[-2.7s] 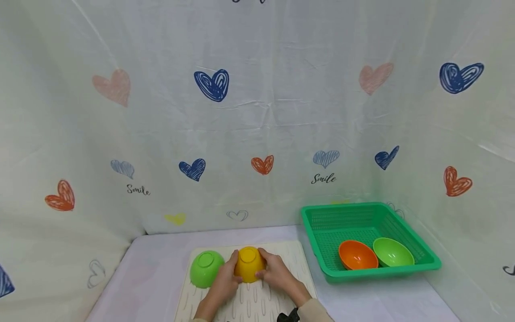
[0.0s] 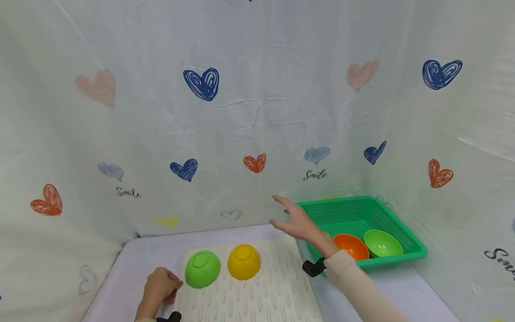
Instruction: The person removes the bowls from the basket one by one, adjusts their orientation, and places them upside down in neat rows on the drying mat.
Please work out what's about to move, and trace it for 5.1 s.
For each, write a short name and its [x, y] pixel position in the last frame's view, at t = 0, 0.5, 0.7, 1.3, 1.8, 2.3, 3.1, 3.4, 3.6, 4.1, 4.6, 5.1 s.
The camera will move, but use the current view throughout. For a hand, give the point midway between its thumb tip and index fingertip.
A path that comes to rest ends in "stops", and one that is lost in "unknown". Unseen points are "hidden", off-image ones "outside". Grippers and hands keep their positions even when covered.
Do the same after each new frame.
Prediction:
orange plastic bowl: [352, 248] [352, 248] [352, 248] [352, 248] [352, 248] [352, 248] [347, 248] [347, 248] [345, 248] [330, 238] [323, 228] [309, 232]
right hand: [269, 210] [304, 194] [314, 194] [330, 206] [336, 220] [336, 232] [339, 239] [340, 239] [339, 239] [333, 231] [331, 223] [318, 227]

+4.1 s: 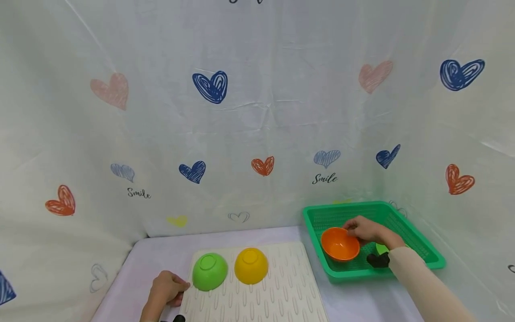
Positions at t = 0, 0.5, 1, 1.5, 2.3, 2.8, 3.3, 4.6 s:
orange plastic bowl: [340, 244] [333, 234] [318, 238] [297, 252] [273, 277] [274, 277] [271, 275] [269, 278]
left hand: [181, 293] [181, 292] [181, 292] [180, 292] [181, 291] [173, 274] [202, 253] [255, 279]
right hand: [343, 236] [341, 228] [328, 232] [305, 244] [283, 266] [284, 267] [281, 266] [279, 267]

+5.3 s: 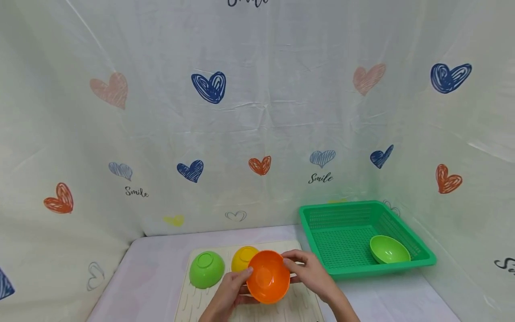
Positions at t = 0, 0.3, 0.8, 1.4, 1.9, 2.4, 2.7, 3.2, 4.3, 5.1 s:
orange plastic bowl: [268, 276] [268, 274] [267, 268] [272, 274] [279, 266] [282, 265] [284, 261] stops
left hand: [255, 273] [256, 271] [261, 277] [267, 284] [272, 272] [274, 267] [276, 264] [278, 262] [275, 259] [200, 231]
right hand: [279, 262] [282, 256] [279, 254] [273, 273] [283, 270] [287, 267] [289, 264] [291, 261] stops

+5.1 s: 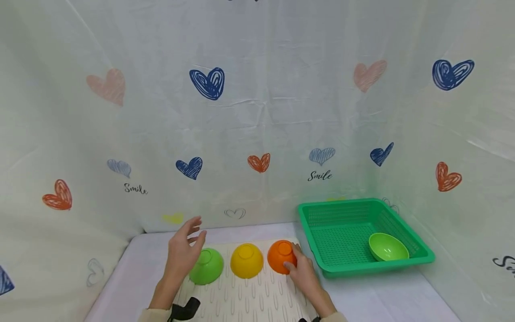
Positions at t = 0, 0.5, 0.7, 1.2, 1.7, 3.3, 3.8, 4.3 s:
light green plastic bowl: [389, 247] [389, 247] [389, 247] [389, 247] [389, 247] hidden [370, 246] [365, 243]
left hand: [199, 228] [177, 264] [179, 275] [180, 279] stops
right hand: [287, 256] [287, 256] [286, 255] [287, 254] [283, 234] unknown

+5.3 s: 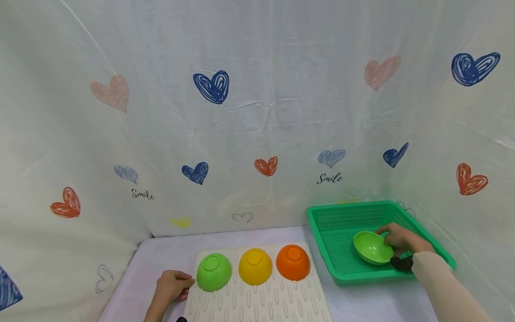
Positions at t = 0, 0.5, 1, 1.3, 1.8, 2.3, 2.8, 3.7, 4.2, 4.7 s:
light green plastic bowl: [373, 248] [367, 243] [363, 236] [359, 236] [346, 237] [329, 244] [306, 262] [278, 293] [279, 298] [278, 299]
right hand: [382, 241] [380, 238] [375, 231] [371, 230] [359, 230] [341, 236] [317, 254] [289, 284] [291, 290] [291, 290]

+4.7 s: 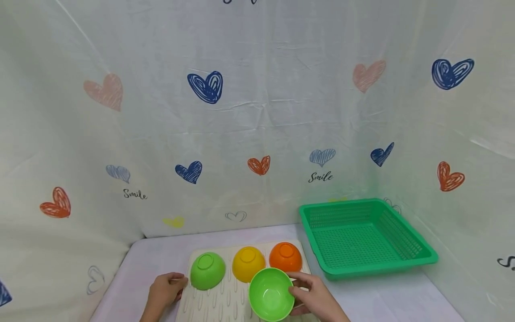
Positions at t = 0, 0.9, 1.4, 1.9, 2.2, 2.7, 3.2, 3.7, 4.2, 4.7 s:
light green plastic bowl: [271, 294] [267, 293] [265, 293] [266, 294] [267, 294] [266, 294] [260, 293] [251, 293] [250, 295] hidden
left hand: [180, 283] [194, 263] [238, 283] [250, 299] [251, 301] [254, 300] [243, 294] [244, 296] [250, 308] unknown
right hand: [283, 285] [280, 283] [277, 282] [278, 284] [279, 283] [278, 283] [276, 282] [270, 275] [259, 285] unknown

